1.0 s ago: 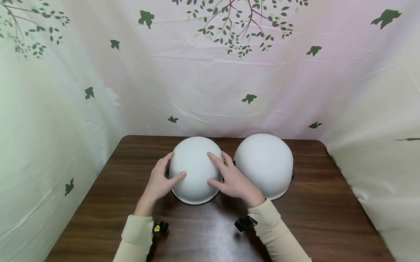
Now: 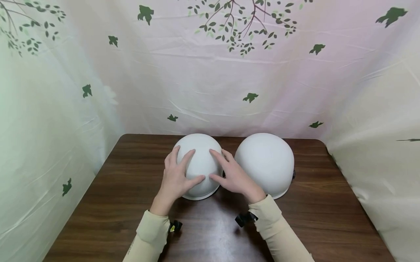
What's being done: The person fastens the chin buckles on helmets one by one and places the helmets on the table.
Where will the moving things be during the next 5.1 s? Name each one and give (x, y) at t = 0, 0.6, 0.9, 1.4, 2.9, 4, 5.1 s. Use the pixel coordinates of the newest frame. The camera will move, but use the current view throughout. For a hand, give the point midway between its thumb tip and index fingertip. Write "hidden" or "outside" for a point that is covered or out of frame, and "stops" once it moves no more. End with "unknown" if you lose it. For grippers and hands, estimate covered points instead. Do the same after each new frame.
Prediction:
left hand: (201, 166) (200, 161) (199, 158) (199, 158) (246, 176) (251, 172) (242, 158)
right hand: (213, 164) (243, 147) (261, 146) (267, 148) (267, 149) (273, 149) (287, 143)

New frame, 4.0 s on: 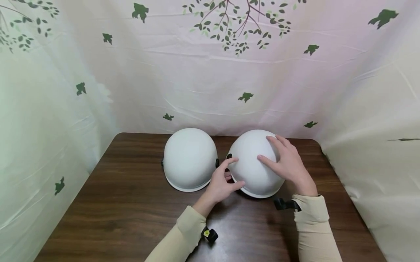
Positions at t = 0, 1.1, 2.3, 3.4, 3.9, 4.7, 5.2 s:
white helmet: (258, 163) (258, 157) (256, 156) (261, 155) stops
left hand: (246, 171) (237, 157) (241, 151) (246, 148) (241, 153) (231, 159) (230, 159)
right hand: (268, 148) (282, 142) (276, 143) (264, 145) (268, 144) (289, 141) (296, 145)

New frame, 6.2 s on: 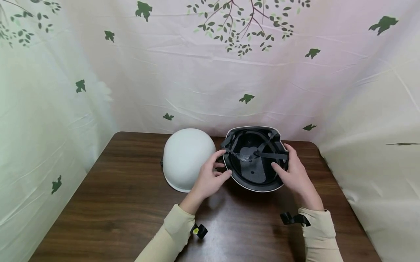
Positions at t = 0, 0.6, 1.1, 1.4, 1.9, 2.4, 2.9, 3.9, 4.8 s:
left hand: (231, 161) (231, 159) (227, 160) (228, 160) (230, 156) (232, 155) (234, 151) (231, 140) (223, 134)
right hand: (284, 153) (286, 153) (267, 143) (240, 142) (239, 145) (245, 143) (252, 142) (252, 146) (252, 151)

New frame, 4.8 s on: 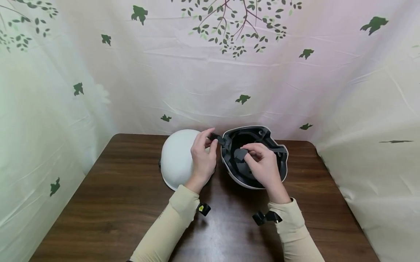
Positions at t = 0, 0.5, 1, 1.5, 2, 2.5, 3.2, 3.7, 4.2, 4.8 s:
left hand: (219, 134) (222, 135) (228, 138) (230, 142) (234, 145) (238, 153) stops

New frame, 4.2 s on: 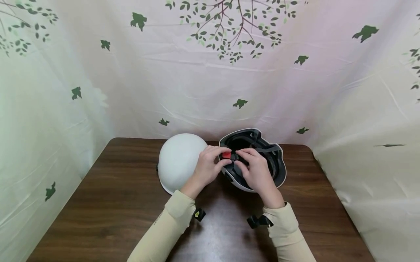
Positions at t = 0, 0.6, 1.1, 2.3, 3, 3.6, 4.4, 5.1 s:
left hand: (234, 157) (236, 157) (235, 156) (236, 160) (237, 161) (236, 156) (236, 157) (235, 167)
right hand: (239, 157) (239, 158) (237, 159) (241, 159) (238, 160) (240, 159) (243, 157) (251, 159)

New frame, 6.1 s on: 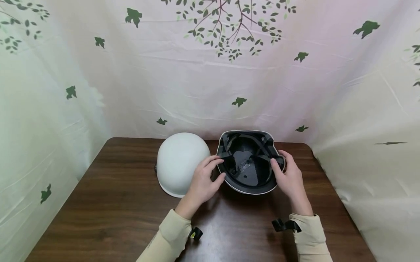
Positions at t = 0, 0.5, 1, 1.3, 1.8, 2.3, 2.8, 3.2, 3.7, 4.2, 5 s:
left hand: (227, 168) (225, 166) (228, 168) (228, 170) (230, 170) (232, 173) (234, 178) (233, 176) (257, 163) (272, 150) (274, 154)
right hand: (281, 156) (283, 154) (287, 152) (288, 150) (289, 150) (284, 148) (283, 150) (281, 150) stops

